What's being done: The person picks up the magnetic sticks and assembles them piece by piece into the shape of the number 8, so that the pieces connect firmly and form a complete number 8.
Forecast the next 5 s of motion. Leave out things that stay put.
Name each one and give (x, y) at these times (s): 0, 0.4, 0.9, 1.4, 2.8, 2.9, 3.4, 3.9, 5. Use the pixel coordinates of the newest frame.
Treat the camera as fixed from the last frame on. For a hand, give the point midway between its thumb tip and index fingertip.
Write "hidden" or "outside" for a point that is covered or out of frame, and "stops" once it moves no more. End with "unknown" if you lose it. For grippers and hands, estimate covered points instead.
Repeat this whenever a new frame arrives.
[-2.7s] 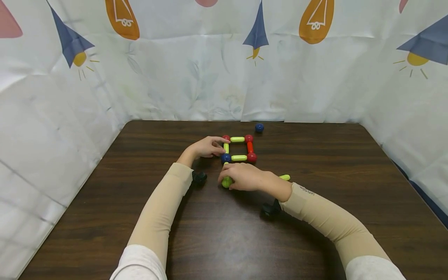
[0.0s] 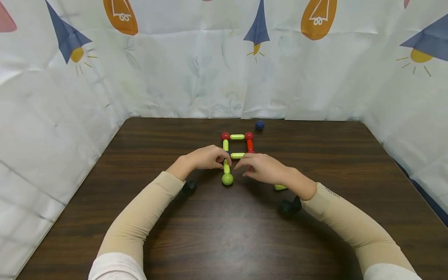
lime green magnetic stick: (283, 177) (283, 177) (282, 177) (280, 175) (251, 180) (248, 180) (240, 184) (242, 182) (245, 181)
left hand: (220, 169) (222, 171) (222, 180) (220, 181) (221, 178) (221, 176) (220, 170) (222, 171) (224, 173)
right hand: (234, 175) (260, 169) (276, 175) (275, 177) (246, 183) (243, 183) (235, 186) (237, 185) (262, 181)

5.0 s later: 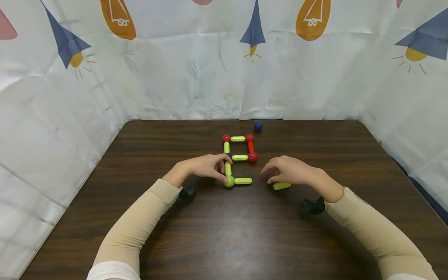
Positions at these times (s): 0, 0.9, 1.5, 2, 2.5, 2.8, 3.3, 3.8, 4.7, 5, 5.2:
blue magnetic ball: (258, 126) (258, 126) (258, 126) (258, 126) (257, 126) (258, 126) (262, 126) (262, 140) (258, 179) stops
right hand: (260, 181) (273, 157) (264, 130) (254, 124) (251, 125) (252, 126) (256, 127) (255, 142) (252, 183) stops

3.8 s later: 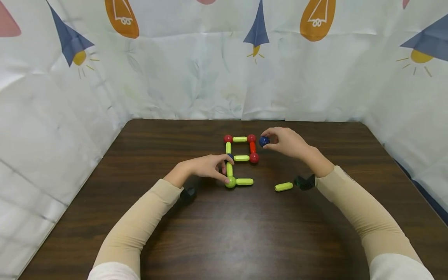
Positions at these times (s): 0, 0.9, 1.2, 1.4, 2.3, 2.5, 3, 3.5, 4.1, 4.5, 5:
lime green magnetic stick: (283, 187) (283, 187) (283, 187) (283, 187) (283, 187) (283, 187) (284, 186) (282, 179) (269, 164) (262, 164) (258, 167)
blue magnetic ball: (264, 141) (260, 180) stops
right hand: (257, 143) (253, 183) (253, 184) (253, 183) (253, 183) (260, 182) (275, 190) (275, 182) (263, 164) (256, 164) (252, 167)

